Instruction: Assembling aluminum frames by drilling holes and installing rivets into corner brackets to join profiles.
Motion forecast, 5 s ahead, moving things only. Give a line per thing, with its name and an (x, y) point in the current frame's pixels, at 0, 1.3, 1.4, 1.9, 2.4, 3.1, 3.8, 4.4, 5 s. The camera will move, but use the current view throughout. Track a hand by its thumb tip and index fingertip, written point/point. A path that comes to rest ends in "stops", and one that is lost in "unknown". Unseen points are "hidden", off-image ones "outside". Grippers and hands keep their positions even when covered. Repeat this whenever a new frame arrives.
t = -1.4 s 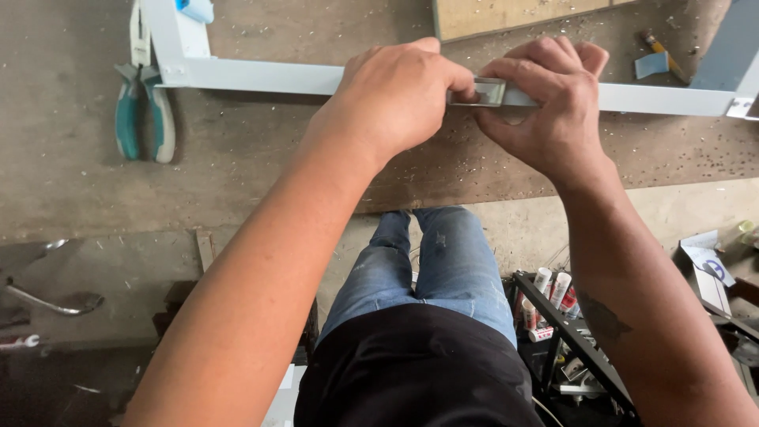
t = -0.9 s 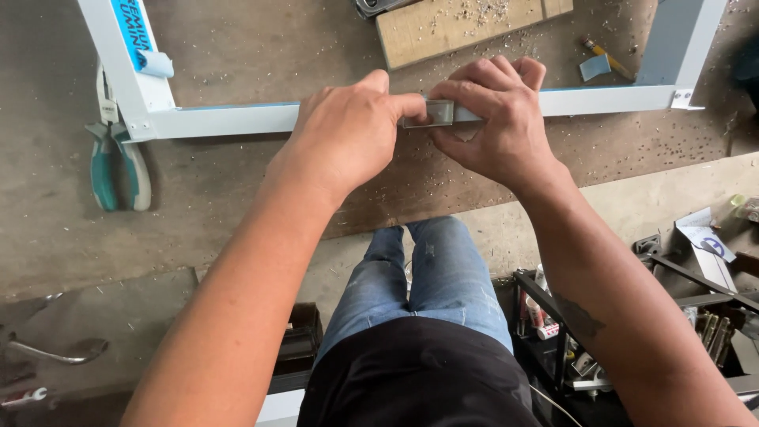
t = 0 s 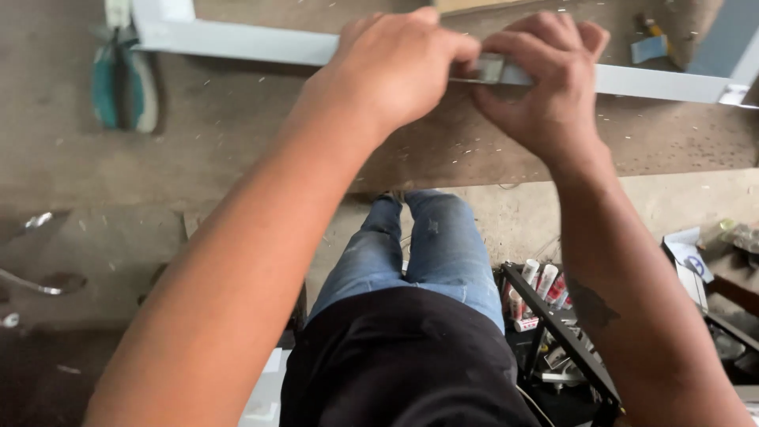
short yellow pencil: (659, 40) (659, 40) (659, 40) hidden hidden hidden hidden (616, 22) (545, 59)
left hand: (438, 60)/(472, 88) (443, 62)/(483, 71) (440, 63)/(481, 72) (440, 75)/(462, 90) (441, 79)/(466, 91) (443, 74)/(464, 91) (443, 75)/(461, 95) (448, 71)/(465, 91) (444, 69)/(466, 89)
right hand: (466, 76)/(481, 50) (484, 94)/(493, 49) (484, 103)/(496, 47) (688, 3)/outside (679, 1)/(668, 18) (705, 4)/(696, 12) (664, 28)/(670, 42) (606, 22)/outside (542, 62)/(548, 49)

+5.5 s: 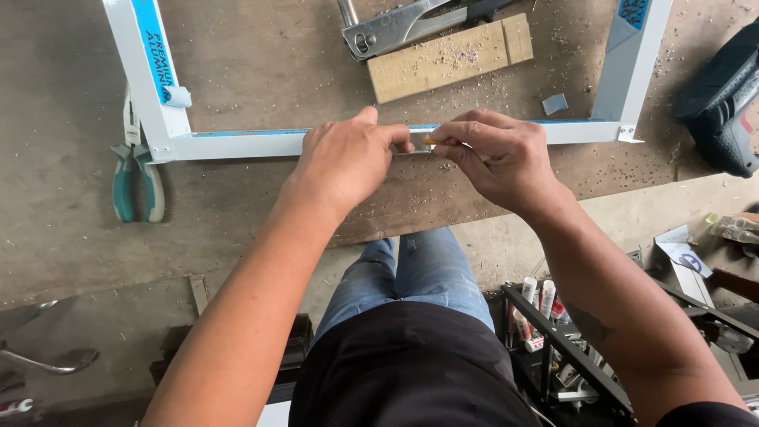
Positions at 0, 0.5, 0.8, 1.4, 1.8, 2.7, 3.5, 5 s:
short rectangular aluminum tube offcut: (414, 142) (410, 143) (414, 142) (409, 144) (410, 143) (417, 137) (418, 141) (357, 197)
short yellow pencil: (432, 141) (431, 149) (437, 148) (420, 155) (412, 160) (404, 158) (408, 158) hidden
left hand: (378, 142)/(400, 164) (377, 140)/(398, 166) (377, 138)/(399, 166) (372, 134)/(403, 171) (372, 140)/(407, 170) (392, 151)/(404, 164) (391, 153)/(404, 160) (341, 213)/(347, 210)
right hand: (434, 142)/(435, 140) (428, 145)/(425, 148) (434, 146)/(433, 142) (419, 164)/(417, 160) (414, 173)/(403, 174) (408, 162)/(384, 157) (408, 160)/(387, 151) (536, 68)/(526, 79)

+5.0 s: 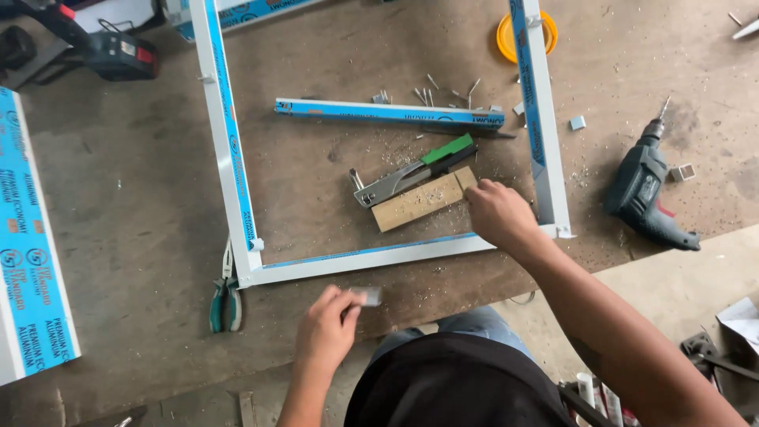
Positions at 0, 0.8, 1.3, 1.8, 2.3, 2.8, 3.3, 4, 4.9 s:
short rectangular aluminum tube offcut: (365, 297) (392, 288) stops
dark teal corded drill: (640, 186) (640, 186) (644, 172) (624, 387) (472, 369) (470, 365) (470, 363) (467, 361) (473, 361)
left hand: (356, 309)/(360, 307) (386, 286)/(378, 251) (410, 262)/(394, 242) (409, 264)/(389, 247) (410, 252)/(389, 241) (409, 250)/(387, 241) (408, 249)/(387, 241) (405, 265)/(390, 243) (392, 250)/(387, 242)
right hand: (473, 199)/(472, 205) (623, 202)/(683, 146) (622, 213)/(675, 152) (616, 342)/(574, 355) (449, 367)/(467, 319) (447, 357)/(464, 316) (442, 364)/(463, 317) (437, 372)/(463, 305) (453, 359)/(474, 300)

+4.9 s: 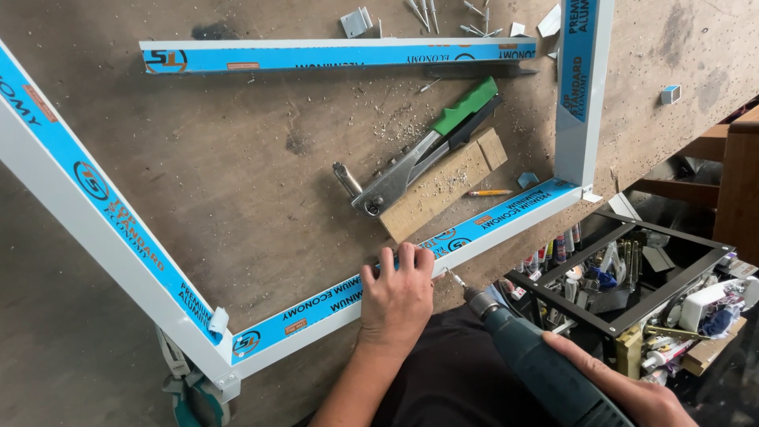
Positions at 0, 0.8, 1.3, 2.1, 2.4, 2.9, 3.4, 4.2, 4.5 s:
dark teal corded drill: (540, 368) (530, 359) (604, 387) (611, 426) (575, 416) (552, 411) (547, 415) (535, 409) (524, 405)
left hand: (419, 264)/(413, 258) (414, 264)/(414, 257) (445, 331)/(436, 273) (446, 353)/(435, 314) (425, 281)/(399, 267) (436, 291)/(397, 270) (432, 289)/(395, 269) (430, 284)/(394, 267) (422, 283)/(394, 265)
right hand: (565, 412)/(552, 322) (540, 421)/(528, 327) outside/(608, 346) outside/(567, 363) outside/(546, 356) (555, 424)/(531, 353) outside/(528, 350) outside/(529, 354) outside/(518, 340)

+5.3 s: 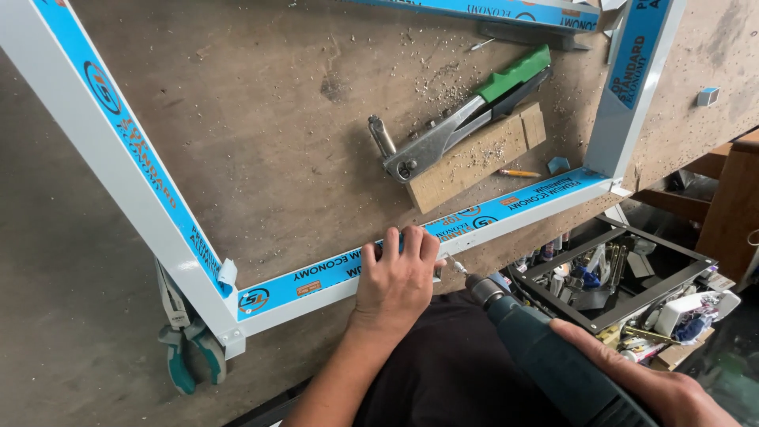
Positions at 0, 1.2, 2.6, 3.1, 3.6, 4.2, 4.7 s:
white aluminum frame with blue film: (451, 235) (451, 235) (408, 230) (434, 281) (392, 367) outside (125, 391)
dark teal corded drill: (548, 356) (527, 363) outside outside stops
left hand: (444, 253)/(416, 237) (445, 253)/(417, 240) (397, 230)/(387, 240) (421, 330)/(413, 296) outside unknown
right hand: (570, 418)/(553, 311) outside/(526, 330) outside unknown

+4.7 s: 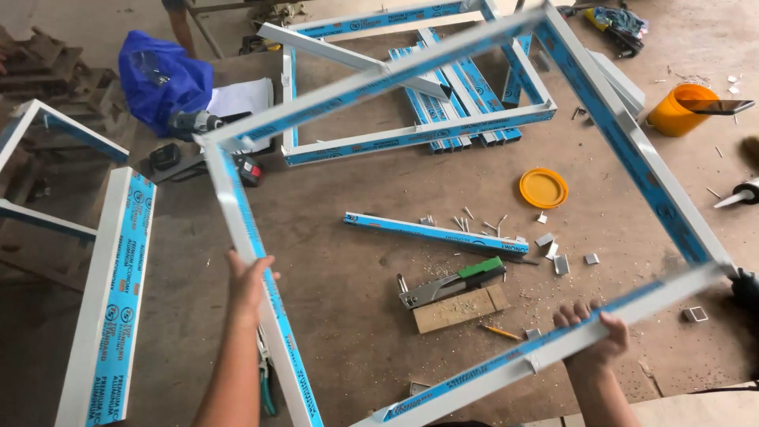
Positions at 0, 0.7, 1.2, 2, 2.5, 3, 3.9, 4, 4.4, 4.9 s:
white aluminum frame with blue film: (268, 302) (304, 298) (309, 286) stops
short rectangular aluminum tube offcut: (421, 389) (421, 389) (421, 389) (427, 383) (378, 327) (368, 330) stops
small white angle bracket: hidden hidden hidden (433, 382) (433, 382) (437, 391) (316, 287) (314, 283) (308, 278) (308, 278)
left hand: (267, 256)/(250, 251) (309, 277)/(304, 260) (292, 291)/(284, 274) outside outside/(226, 406) (236, 357)/(248, 342) (249, 341)/(268, 329) (251, 336)/(268, 323) (258, 343)/(267, 325) (253, 364)/(261, 339)
right hand: (601, 316)/(595, 309) (590, 404)/(585, 406) (567, 393)/outside (437, 402)/(411, 382) (374, 347)/(366, 319) (420, 394)/(412, 373) (300, 292)/(294, 267) (302, 293)/(299, 266) (445, 315)/(460, 297) (463, 281)/(450, 263)

